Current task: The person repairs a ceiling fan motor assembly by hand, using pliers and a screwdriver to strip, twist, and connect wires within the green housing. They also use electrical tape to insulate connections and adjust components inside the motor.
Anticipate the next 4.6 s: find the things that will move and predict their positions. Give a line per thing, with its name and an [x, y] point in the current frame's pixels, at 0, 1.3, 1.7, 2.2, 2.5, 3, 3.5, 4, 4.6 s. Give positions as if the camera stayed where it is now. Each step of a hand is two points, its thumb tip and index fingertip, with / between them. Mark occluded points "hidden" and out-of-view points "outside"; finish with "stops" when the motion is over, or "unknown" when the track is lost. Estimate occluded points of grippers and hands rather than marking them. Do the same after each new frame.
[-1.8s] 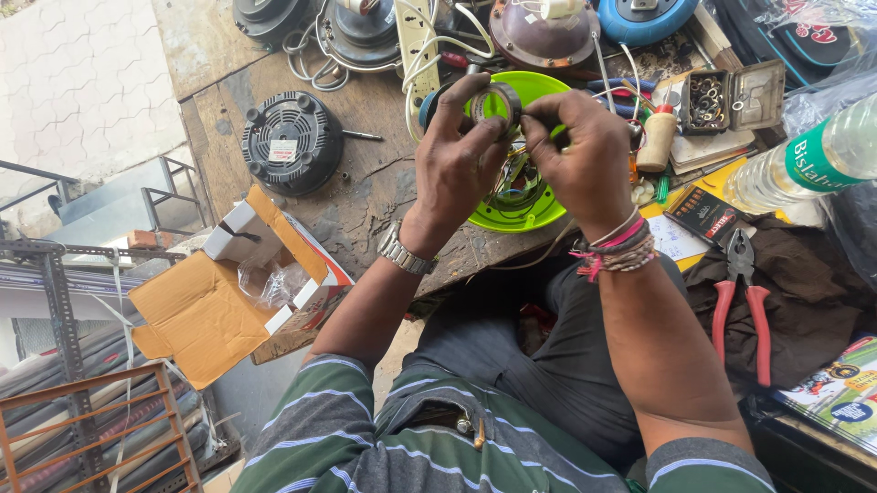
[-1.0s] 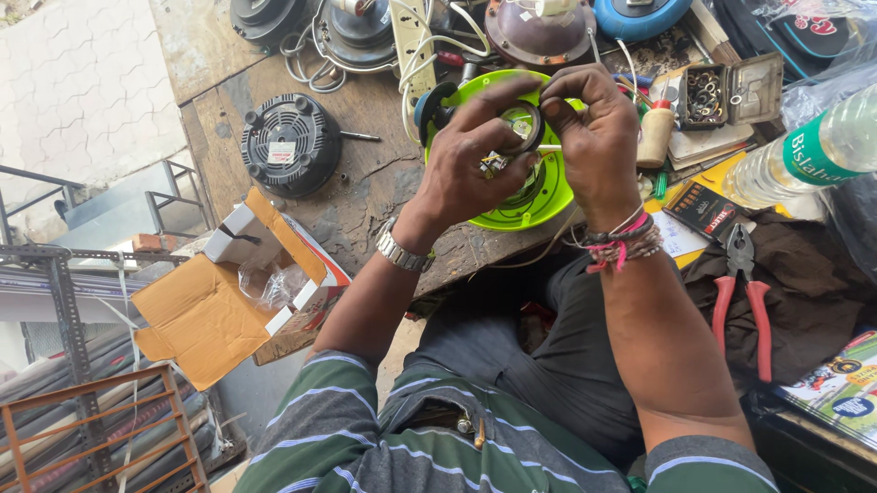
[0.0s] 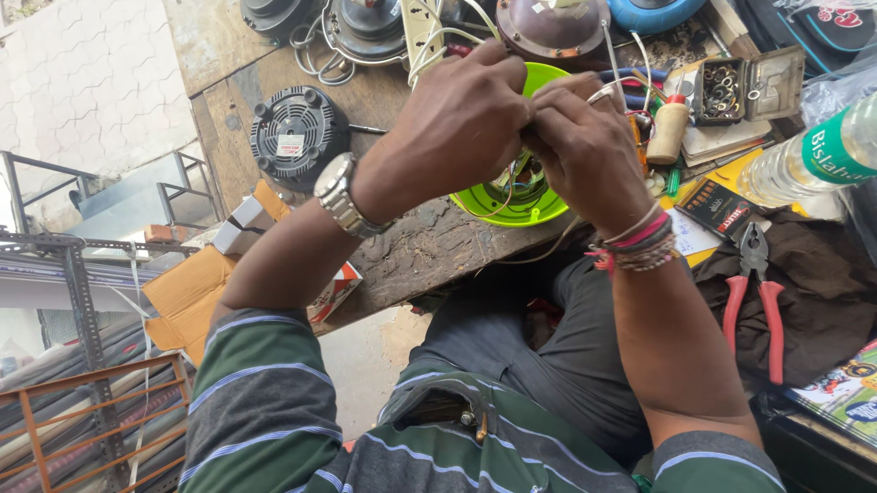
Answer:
strip of black tape: hidden [512, 130] [517, 159] [525, 207] [533, 161] [542, 100] [538, 113] [524, 114] [487, 123]
left hand: [516, 139]/[507, 124] [489, 114]/[478, 104] [524, 161]/[513, 138] [506, 196]/[509, 196] [388, 192]/[390, 192] [426, 190]/[419, 181] [437, 193]/[438, 181] [440, 162]/[445, 148] [455, 146]/[455, 129]
right hand: [520, 140]/[522, 117] [526, 151]/[538, 117] [513, 178]/[519, 139] [564, 202]/[555, 220] [584, 160]/[569, 165] [552, 125]/[548, 95] [535, 128]/[536, 115] [517, 135]/[519, 118] [484, 144]/[486, 124]

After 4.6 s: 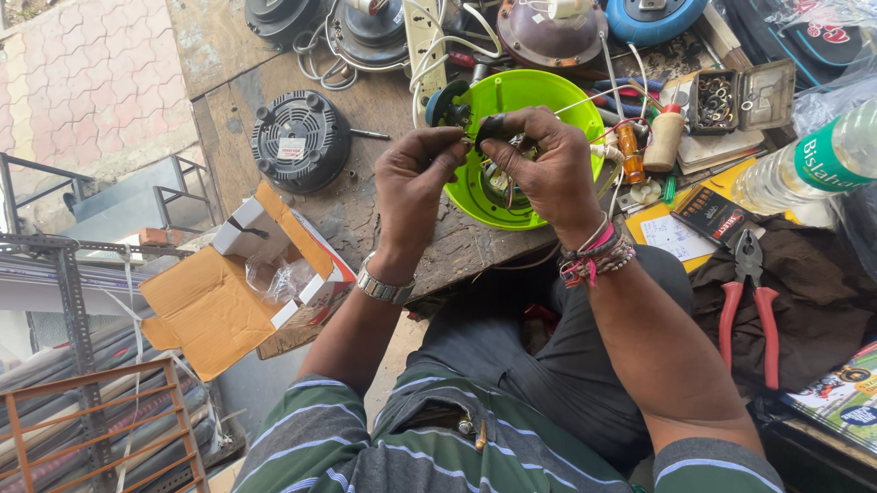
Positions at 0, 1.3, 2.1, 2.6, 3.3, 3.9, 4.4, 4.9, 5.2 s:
strip of black tape: [489, 127] [481, 151] [466, 157] [455, 144] [468, 136] stops
left hand: [458, 150]/[458, 133] [458, 155]/[446, 148] [454, 158]/[442, 142] [452, 149]/[440, 137] [458, 142]/[456, 140] [463, 145]/[460, 139] [466, 142]/[461, 134] [465, 132]/[462, 136] [462, 141]/[458, 138]
right hand: [486, 148]/[489, 128] [470, 155]/[498, 113] [465, 155]/[494, 135] [465, 157]/[459, 139] [474, 154]/[468, 121] [478, 133]/[476, 129] [477, 148]/[479, 135] [478, 152]/[477, 124] [478, 147]/[473, 127]

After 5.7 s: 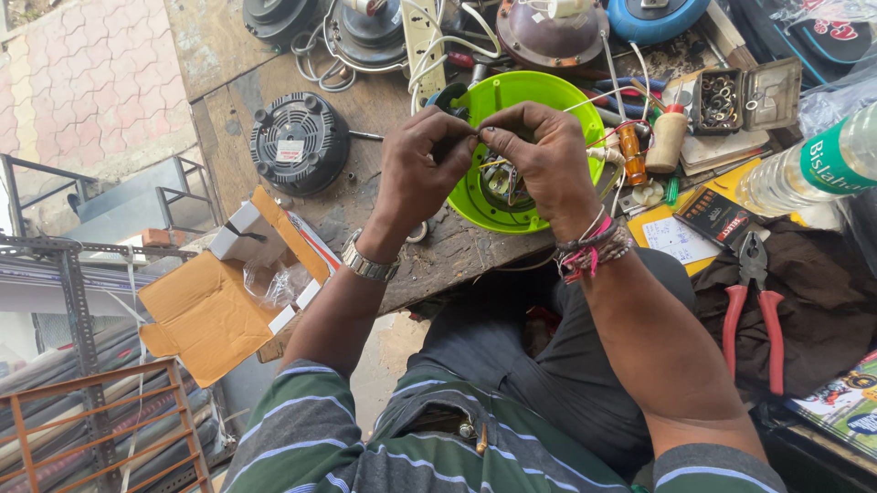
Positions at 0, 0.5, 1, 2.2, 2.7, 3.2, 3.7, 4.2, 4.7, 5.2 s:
left hand: [472, 143]/[468, 137] [471, 149]/[468, 140] [474, 138]/[470, 134] [432, 112]/[430, 84] [436, 113]/[436, 90] [430, 110]/[430, 83] [472, 152]/[456, 132] [454, 185]/[448, 190] [478, 161]/[464, 113] [452, 124]/[450, 106]
right hand: [486, 135]/[484, 125] [483, 152]/[482, 139] [483, 147]/[483, 129] [477, 121]/[488, 121] [472, 124]/[484, 124] [576, 82]/[578, 72] [586, 110]/[583, 99] [536, 94]/[538, 87] [485, 116]/[482, 103] [610, 61]/[622, 62]

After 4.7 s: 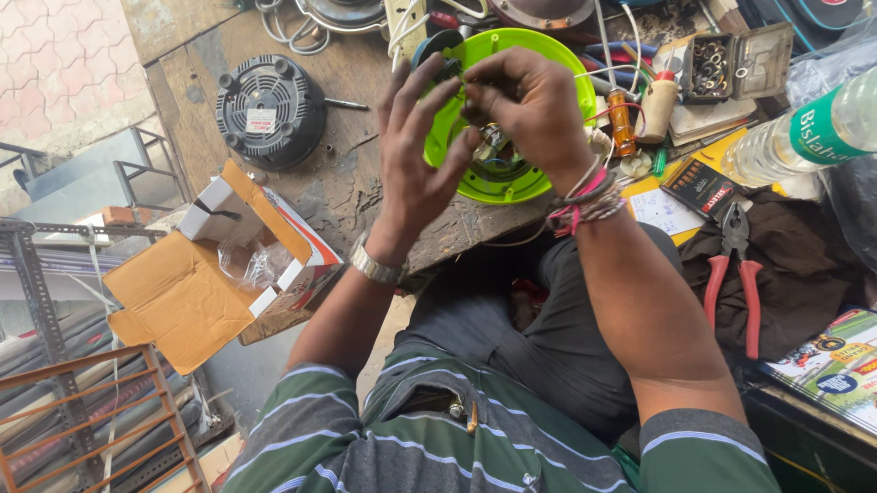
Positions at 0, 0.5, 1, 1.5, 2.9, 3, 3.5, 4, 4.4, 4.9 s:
green motor housing with wiring: [508, 118] [508, 118] [500, 125] [496, 117] [434, 92] [434, 91] [452, 101] [484, 118] [489, 134] [461, 110]
blue and black rotary switch: [437, 55] [438, 61] [435, 68] [431, 57] [386, 43] [385, 42] [395, 43] [422, 58] [430, 73] [389, 70]
left hand: [467, 136]/[452, 85] [439, 97]/[437, 77] [411, 84]/[416, 59] [408, 72]/[396, 41] [375, 66]/[378, 33] [375, 66]/[377, 33] [387, 76]/[384, 32] [414, 86]/[402, 31] [420, 112]/[405, 49] [391, 96]/[383, 58]
right hand: [474, 87]/[471, 74] [603, 29]/[615, 30] [610, 35]/[636, 12] [556, 41]/[555, 38] [461, 35]/[463, 29] [462, 36]/[464, 30] [515, 25]/[516, 11] [526, 15]/outside [505, 69]/[513, 60] [571, 31]/outside

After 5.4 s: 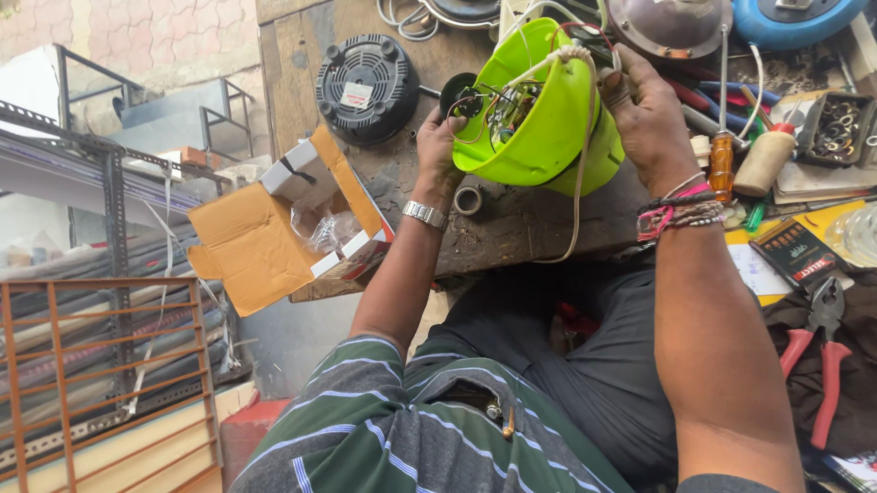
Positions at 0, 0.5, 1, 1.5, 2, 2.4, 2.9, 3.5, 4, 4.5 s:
green motor housing with wiring: [537, 112] [550, 148] [553, 153] [557, 176] [555, 178] [566, 128] [622, 110] [634, 141] stops
blue and black rotary switch: [462, 99] [474, 169] [478, 169] [483, 175] [481, 169] [481, 98] [537, 69] [562, 91] stops
left hand: [465, 117]/[463, 98] [486, 183]/[481, 161] [492, 187]/[492, 166] [498, 186]/[489, 166] [494, 178]/[486, 152] [484, 122]/[466, 68] [528, 104]/[518, 37] [550, 124]/[538, 57] [577, 114]/[569, 50] [599, 73]/[591, 61]
right hand: [604, 78]/[609, 48] [579, 158]/[585, 92] [577, 166]/[584, 97] [595, 205]/[599, 129] [599, 206]/[604, 130] [648, 166]/[656, 117] [772, 14]/[764, 2] [624, 85]/[632, 66] [636, 71]/[635, 60] [611, 86]/[620, 77]

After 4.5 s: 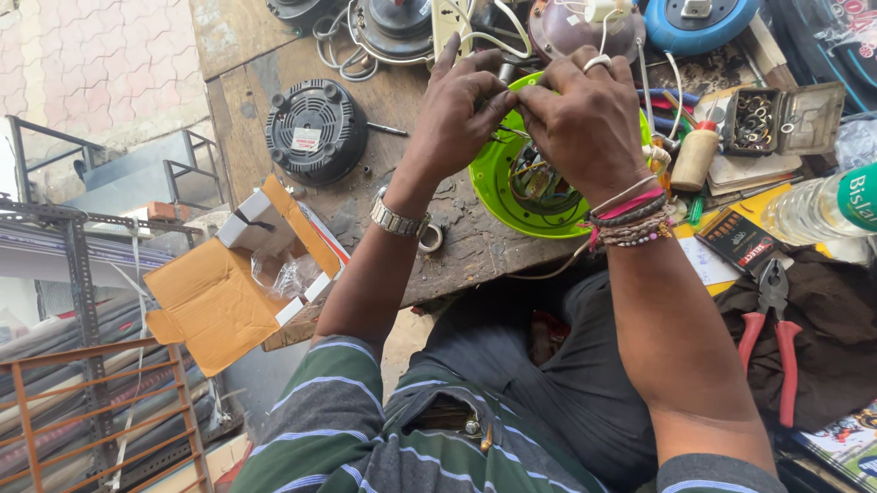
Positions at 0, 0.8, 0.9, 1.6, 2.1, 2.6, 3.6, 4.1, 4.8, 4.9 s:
left hand: [512, 95]/[505, 85] [476, 150]/[453, 98] [476, 150]/[454, 99] [475, 146]/[459, 93] [477, 146]/[461, 93] [478, 147]/[458, 96] [478, 145]/[458, 98] [481, 145]/[460, 98] [519, 155]/[511, 122] [518, 142]/[515, 129]
right hand: [522, 107]/[529, 98] [518, 125]/[526, 120] [517, 124]/[524, 119] [562, 96]/[575, 91] [614, 67]/[634, 43] [551, 104]/[556, 94] [631, 125]/[645, 121] [579, 157]/[587, 142] [535, 149]/[527, 114] [562, 138]/[561, 103]

